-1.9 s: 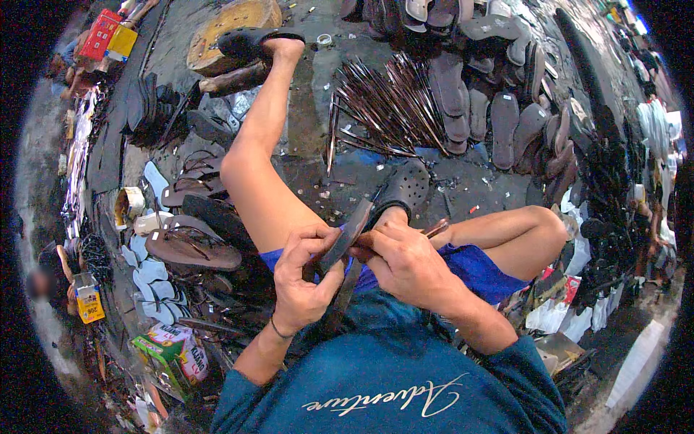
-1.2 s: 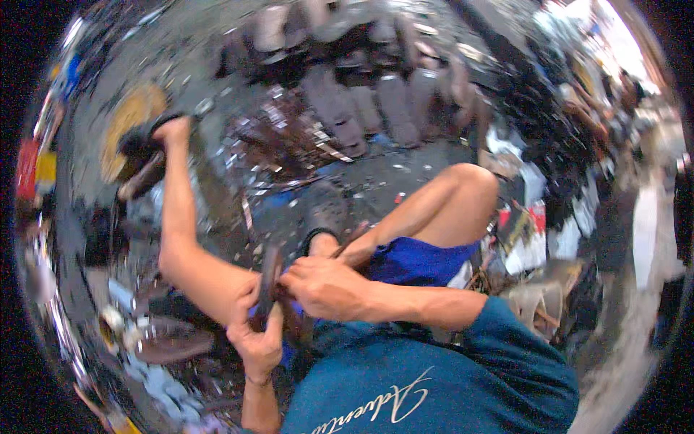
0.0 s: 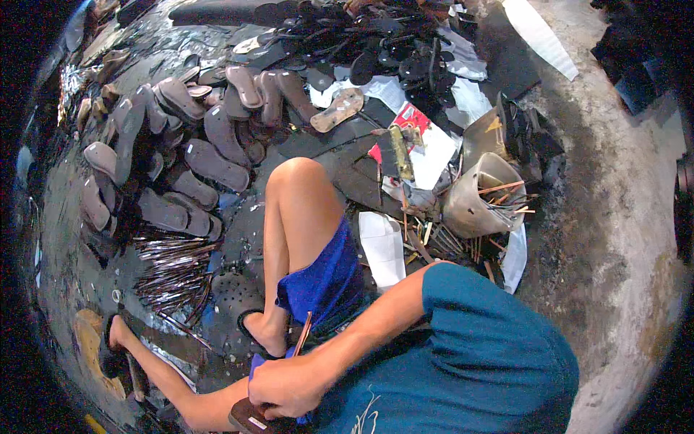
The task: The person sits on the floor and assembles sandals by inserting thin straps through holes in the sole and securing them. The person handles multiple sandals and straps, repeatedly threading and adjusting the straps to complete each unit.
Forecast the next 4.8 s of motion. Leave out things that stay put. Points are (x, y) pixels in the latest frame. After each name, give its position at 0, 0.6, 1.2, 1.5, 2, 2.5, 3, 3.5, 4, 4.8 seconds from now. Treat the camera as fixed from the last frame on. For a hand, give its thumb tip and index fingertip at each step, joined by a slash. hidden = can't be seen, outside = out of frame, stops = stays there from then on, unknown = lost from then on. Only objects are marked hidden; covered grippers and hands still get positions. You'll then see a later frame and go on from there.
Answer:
brown sandal sole: (260, 420) (296, 425) (249, 383) (247, 351) (199, 373) (175, 370) (176, 370) (178, 367) (184, 364) (186, 358)
pair of glossy brown straps: (303, 339) (301, 400) (258, 362) (222, 339) (189, 324) (160, 334) (170, 341) (180, 344) (185, 335) (189, 331)
left hand: outside/(251, 428) outside (277, 395)/(239, 393) (280, 371)/(260, 373) (237, 395)/(222, 380) (212, 375)/(199, 369) (218, 374)/(204, 372) (218, 371)/(203, 367) (222, 370)/(208, 363) (225, 373)/(211, 363)
right hand: (275, 415)/(276, 405) (316, 423)/(315, 413) (267, 361)/(247, 364) (220, 337)/(217, 329) (203, 315)/(207, 315) (199, 356)/(198, 345) (212, 364)/(207, 352) (221, 360)/(209, 354) (222, 360)/(214, 349) (228, 361)/(218, 351)

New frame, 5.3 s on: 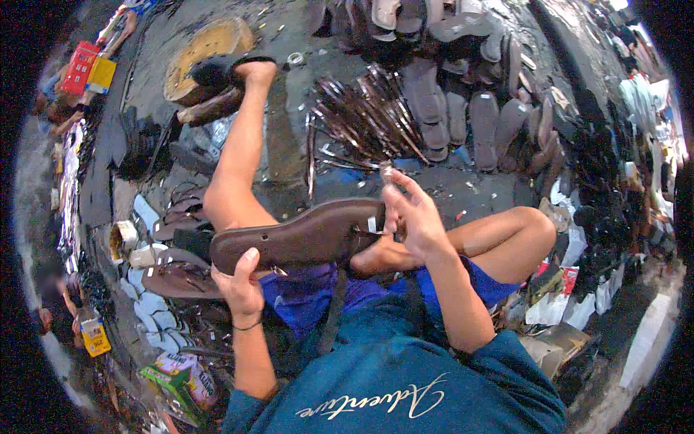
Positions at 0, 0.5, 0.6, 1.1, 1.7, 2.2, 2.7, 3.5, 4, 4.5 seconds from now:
brown sandal sole: (301, 237) (313, 260) (315, 261) (323, 262) (361, 233) (347, 222) (277, 214) (187, 277) stops
pair of glossy brown straps: (347, 250) (352, 265) (354, 264) (357, 271) (368, 212) (352, 202) (264, 201) (189, 270) stops
brown sandal sole: (484, 130) (484, 130) (484, 130) (484, 130) (484, 130) (484, 130) (484, 130) (324, 101) (283, 274) (288, 282)
pair of glossy brown straps: hidden hidden hidden hidden hidden hidden hidden hidden (317, 135) (312, 185)
left hand: (250, 249)/(244, 231) (330, 276)/(311, 238) (333, 279)/(316, 240) (336, 279)/(332, 246) (340, 274)/(348, 262) (360, 242)/(347, 217) (288, 225)/(251, 191) (253, 206)/(226, 182) (273, 272)/(224, 256) (281, 150)/(276, 134)
right hand: (391, 187)/(384, 177) (350, 269)/(348, 258) (351, 265)/(352, 256) (355, 273)/(358, 259) (366, 180)/(369, 167) (353, 177)/(350, 148) (311, 225)/(305, 225) (349, 156)/(350, 113) (314, 145)/(325, 138) (317, 187)/(314, 183)

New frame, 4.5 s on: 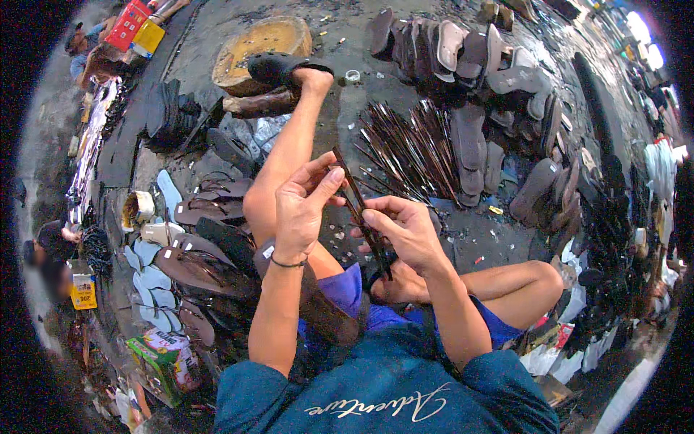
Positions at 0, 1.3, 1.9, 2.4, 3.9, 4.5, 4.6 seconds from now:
brown sandal sole: (312, 295) (312, 295) (312, 295) (312, 295) (355, 298) (367, 300) (377, 302)
pair of glossy brown straps: (360, 212) (340, 225) (359, 238) (340, 254) (376, 301) (392, 305) (420, 301)
left hand: (338, 172)/(334, 155) (294, 188)/(292, 172) (336, 218)/(330, 199) (322, 262)/(292, 242) (353, 312)/(349, 299) (363, 316)/(367, 297) (375, 318)/(381, 298)
right hand: (365, 214)/(360, 209) (382, 262)/(382, 252) (375, 250)/(374, 240) (351, 256)/(351, 246) (380, 314)/(378, 302) (397, 313)/(390, 301) (395, 322)/(389, 308)

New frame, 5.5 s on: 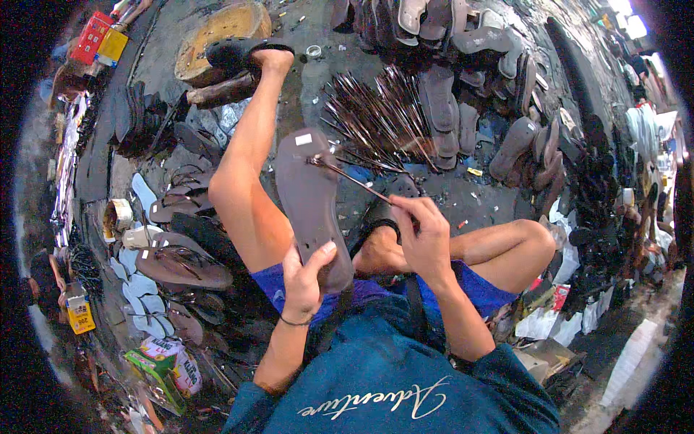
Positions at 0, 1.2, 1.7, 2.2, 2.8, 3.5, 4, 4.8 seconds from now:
brown sandal sole: (312, 208) (328, 150) (316, 121) (353, 170) (368, 212) (266, 243) (310, 259) (317, 259)
pair of glossy brown straps: (363, 182) (428, 152) (425, 110) (461, 163) (438, 211) (311, 262) (342, 260) (349, 260)
left hand: (333, 247)/(328, 227) (351, 218)/(353, 191) (347, 139)/(336, 117) (374, 228)/(375, 206) (371, 278)/(372, 231) (215, 248)/(218, 230) (317, 272)/(312, 254) (327, 274)/(320, 248)
right hand: (394, 211)/(395, 202) (405, 237)/(405, 216) (497, 314)/(496, 316) (491, 335)/(489, 338) (472, 269)/(484, 242) (370, 208)/(366, 197) (339, 262)/(344, 256) (339, 265)/(338, 250)

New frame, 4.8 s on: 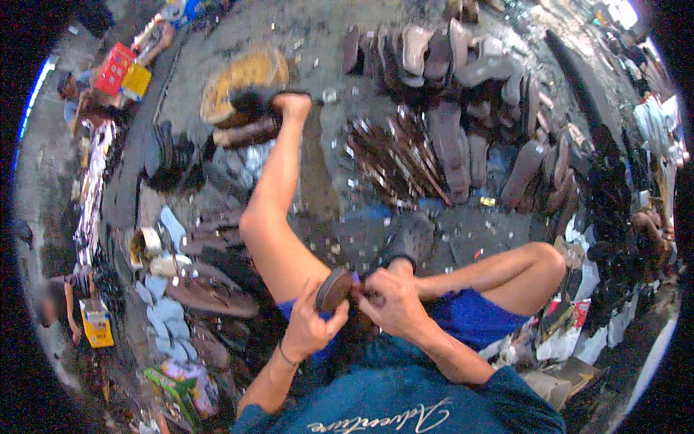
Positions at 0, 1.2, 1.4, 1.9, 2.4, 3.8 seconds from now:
brown sandal sole: (338, 293) (352, 279) (348, 286) (349, 287) (389, 265) (209, 295)
pair of glossy brown straps: (367, 293) (381, 281) (377, 289) (375, 293) (404, 244) hidden
left hand: (345, 306)/(339, 282) (361, 301)/(355, 282) (355, 310)/(354, 287) (358, 300)/(358, 274) (346, 301)/(363, 284) (157, 341)/(140, 343)
right hand: (357, 297)/(356, 284) (374, 285)/(381, 278) (370, 301)/(374, 283) (370, 285)/(374, 282) (426, 221)/(424, 211) (495, 182)/(521, 170)

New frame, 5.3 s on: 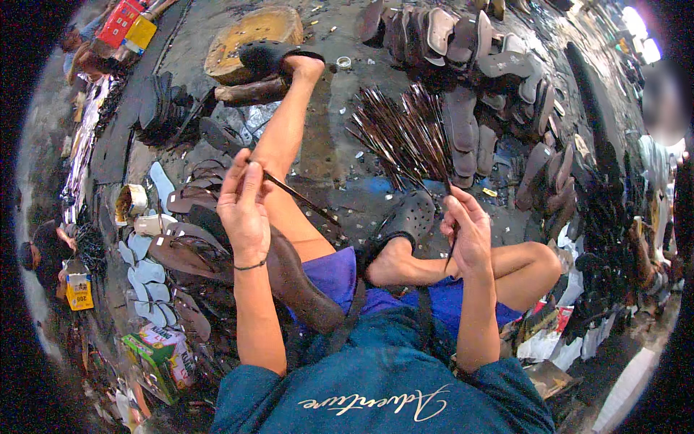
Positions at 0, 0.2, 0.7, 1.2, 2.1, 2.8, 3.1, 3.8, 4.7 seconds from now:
brown sandal sole: (293, 282) (293, 282) (293, 282) (293, 282) (293, 282) (293, 272) (320, 259) (352, 275) (365, 269)
glossy brown strap: (298, 197) (351, 213) (362, 224) (350, 217) (376, 246) (346, 233) (356, 257) (412, 272) (383, 279)
glossy brown strap: (452, 226) (392, 200) (370, 221) (357, 216) (380, 246) (349, 231) (359, 255) (418, 269) (386, 278)
left hand: (257, 166)/(252, 151) (320, 188)/(315, 167) (340, 183)/(332, 166) (326, 179)/(318, 160) (354, 202)/(342, 180) (288, 259)/(263, 238) (328, 263)/(303, 239) (350, 287)/(344, 270) (364, 284)/(363, 262)
right hand: (449, 198)/(448, 186) (402, 217)/(399, 202) (381, 221)/(368, 219) (361, 240)/(361, 225) (372, 233)/(367, 216) (346, 237)/(343, 223) (343, 260)/(345, 247) (366, 271)/(377, 267) (389, 282)/(382, 271)

